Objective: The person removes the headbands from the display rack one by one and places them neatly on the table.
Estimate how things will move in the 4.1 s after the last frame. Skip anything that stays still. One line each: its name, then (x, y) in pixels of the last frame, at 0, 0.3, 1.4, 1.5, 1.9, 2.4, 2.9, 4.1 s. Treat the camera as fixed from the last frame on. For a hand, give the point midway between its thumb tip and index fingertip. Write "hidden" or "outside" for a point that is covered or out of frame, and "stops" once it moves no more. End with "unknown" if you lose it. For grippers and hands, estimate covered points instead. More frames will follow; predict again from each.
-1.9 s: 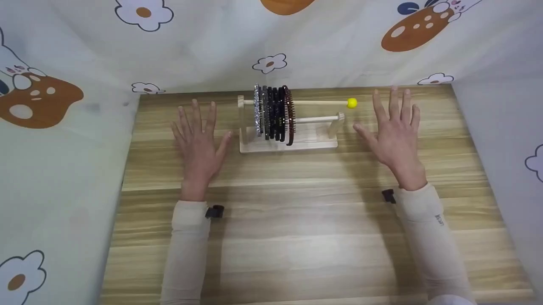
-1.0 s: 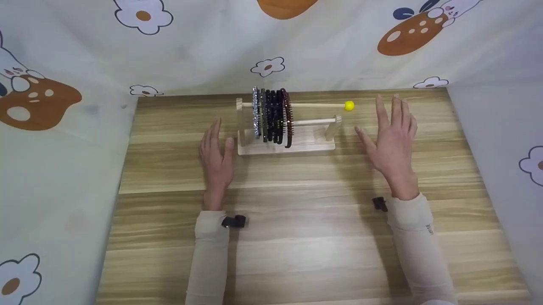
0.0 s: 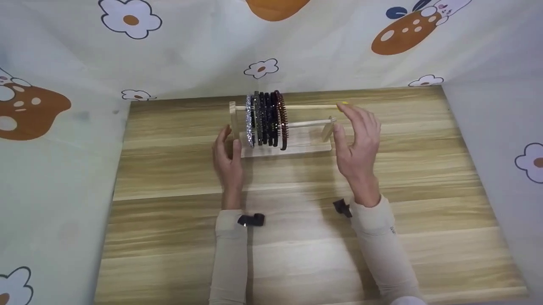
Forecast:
reddish-brown toothed headband: (283, 119) (283, 119) (282, 118) (282, 118) (282, 117) (285, 115) (292, 112) (317, 101)
right hand: (333, 115) (315, 119) (280, 126) (281, 126) (281, 127) (283, 125) (295, 120) (328, 112)

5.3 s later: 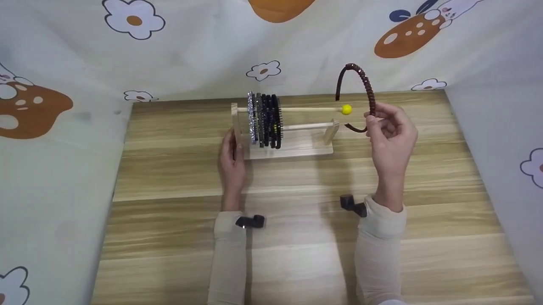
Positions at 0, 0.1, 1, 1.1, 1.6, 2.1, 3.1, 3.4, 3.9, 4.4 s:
reddish-brown toothed headband: (356, 97) (359, 97) (379, 104) (379, 106) (367, 134) (362, 141) (356, 149) stops
right hand: (367, 114) (370, 114) (386, 125) (387, 127) (379, 148) (374, 159) (369, 167) (367, 167) (371, 155) (357, 143)

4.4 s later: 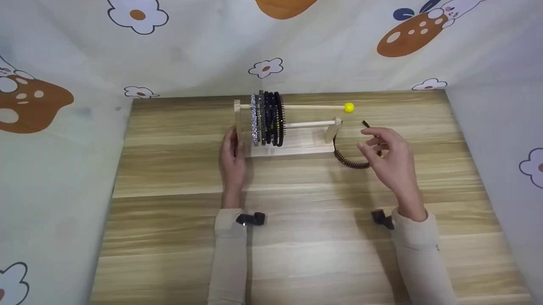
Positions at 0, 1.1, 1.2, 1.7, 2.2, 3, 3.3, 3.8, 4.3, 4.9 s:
black toothed headband: (281, 119) (281, 119) (281, 119) (281, 119) (281, 118) (283, 118) (287, 117) (290, 113) (294, 107) (299, 104)
right hand: (359, 141) (296, 129) (292, 129) (281, 127) (277, 127) (281, 125) (286, 123) (292, 121) (298, 119) (306, 118)

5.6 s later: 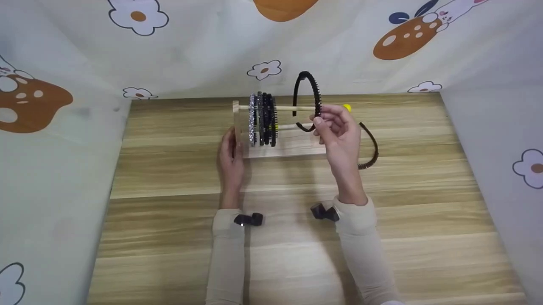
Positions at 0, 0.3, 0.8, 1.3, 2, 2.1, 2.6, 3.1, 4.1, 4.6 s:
black toothed headband: (307, 102) (314, 99) (326, 98) (339, 95) (357, 96) (360, 97) (370, 106) (383, 108) (392, 129) (395, 137)
right hand: (313, 117) (320, 116) (333, 114) (346, 111) (361, 111) (363, 112) (372, 118) (385, 124) (398, 147) (401, 158)

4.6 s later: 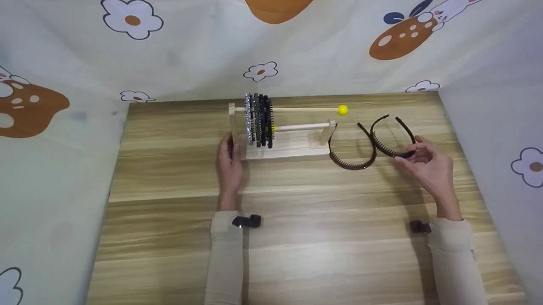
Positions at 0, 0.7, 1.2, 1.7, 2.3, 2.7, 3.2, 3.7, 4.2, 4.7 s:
black toothed headband: (393, 137) (396, 145) (403, 146) (400, 147) stops
right hand: (399, 158) (407, 165) (413, 166) (409, 168) (406, 170) (405, 169) (404, 168) (406, 153) (373, 140) (359, 138)

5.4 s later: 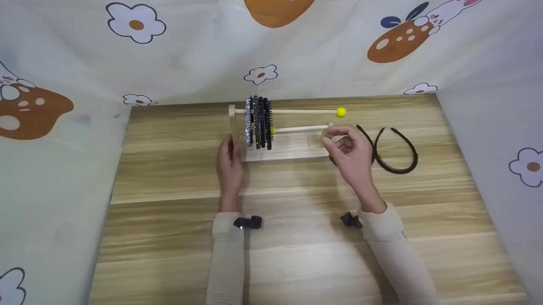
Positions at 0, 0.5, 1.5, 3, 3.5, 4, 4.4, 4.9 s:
black toothed headband: (269, 123) (269, 123) (269, 123) (273, 122) (279, 118) (286, 114) (291, 114) (293, 114)
right hand: (322, 137) (303, 136) (269, 133) (267, 136) (277, 133) (287, 131) (293, 131) (296, 130)

